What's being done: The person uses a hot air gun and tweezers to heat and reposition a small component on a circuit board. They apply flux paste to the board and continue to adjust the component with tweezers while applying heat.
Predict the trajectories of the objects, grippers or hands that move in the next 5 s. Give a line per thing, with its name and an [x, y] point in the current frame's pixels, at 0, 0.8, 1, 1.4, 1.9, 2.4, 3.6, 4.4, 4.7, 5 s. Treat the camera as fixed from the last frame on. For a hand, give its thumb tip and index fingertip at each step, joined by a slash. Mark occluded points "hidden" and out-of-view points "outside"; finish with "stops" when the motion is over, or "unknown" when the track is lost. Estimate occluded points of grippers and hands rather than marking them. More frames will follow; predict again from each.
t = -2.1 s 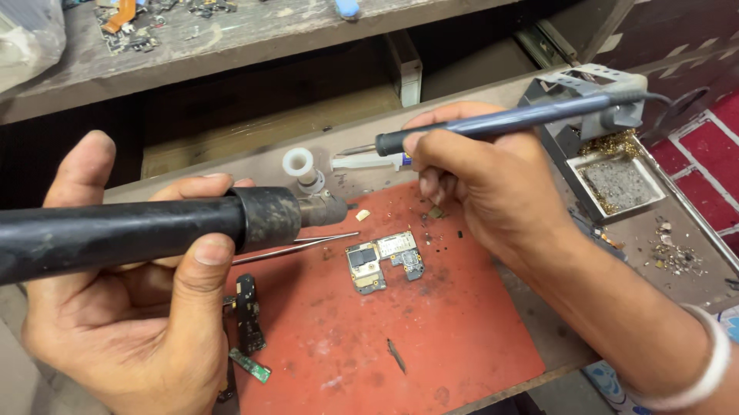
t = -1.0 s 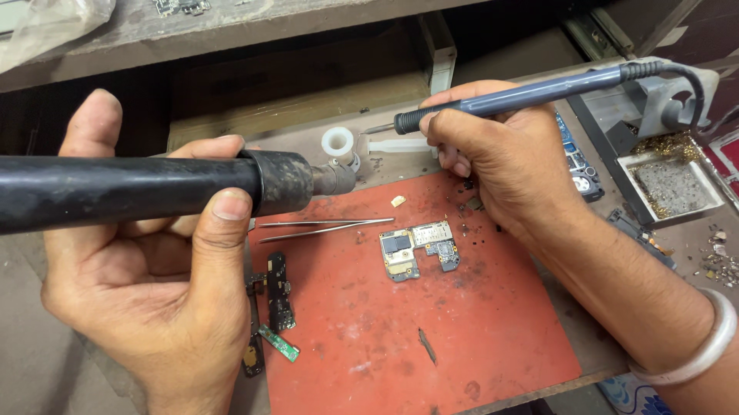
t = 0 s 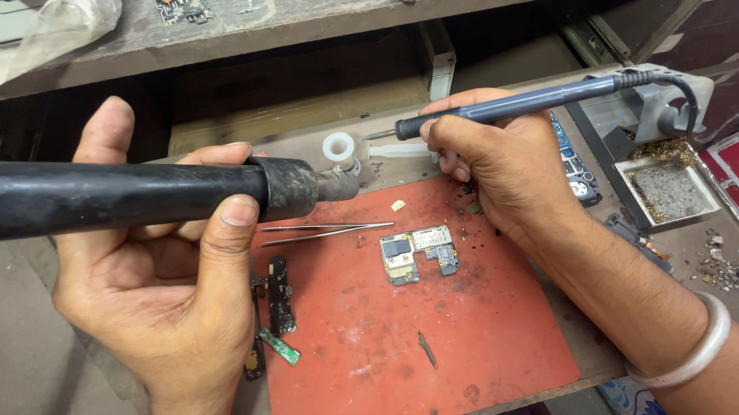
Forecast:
left hand: [243, 190]/[114, 117] [242, 192]/[110, 116] [242, 191]/[109, 115] [243, 191]/[109, 114] [248, 197]/[126, 126] [245, 197]/[121, 123] stops

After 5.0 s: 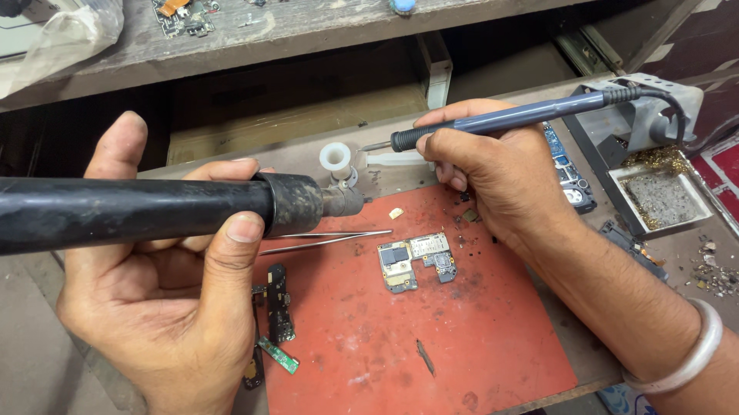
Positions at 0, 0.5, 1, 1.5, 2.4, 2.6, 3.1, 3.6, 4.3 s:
black hot air gun: [189, 209] [188, 208] [188, 208] [188, 208] [186, 210] [187, 209] [188, 209] [189, 215] [237, 220]
blue soldering iron: [506, 118] [503, 120] [503, 119] [504, 118] [500, 119] [501, 119] [502, 118] [596, 118] outside
left hand: [246, 206]/[122, 131] [246, 206]/[122, 131] [246, 206]/[122, 131] [244, 208]/[120, 130] [243, 208]/[119, 132] [244, 207]/[119, 130] [242, 205]/[121, 128] [247, 209]/[123, 129] [251, 225]/[227, 184]
right hand: [429, 143]/[421, 129] [427, 143]/[420, 129] [428, 143]/[421, 129] [428, 142]/[421, 128] [426, 145]/[419, 130] [426, 143]/[419, 129] [427, 142]/[420, 128] [544, 114]/[543, 133] [729, 167]/[728, 158]

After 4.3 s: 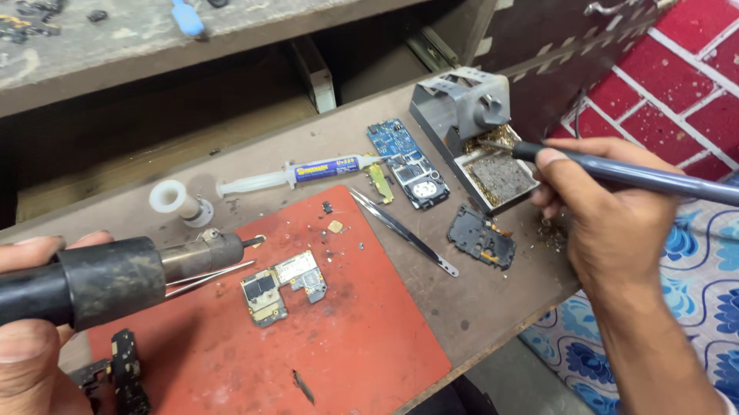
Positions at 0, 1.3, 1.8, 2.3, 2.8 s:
black hot air gun: [46, 294] [85, 292] [92, 307] [133, 291] [113, 304]
blue soldering iron: [629, 175] [661, 180] [529, 277] [505, 271] [493, 274]
left hand: [47, 301]/[43, 252] [113, 299]/[92, 253] [152, 302]/[30, 220] [209, 301]/[107, 216] [192, 305]/[86, 224]
right hand: [548, 156]/[548, 147] [596, 161]/[593, 163] [442, 276]/[439, 255] [415, 284]/[416, 258] [409, 289]/[412, 266]

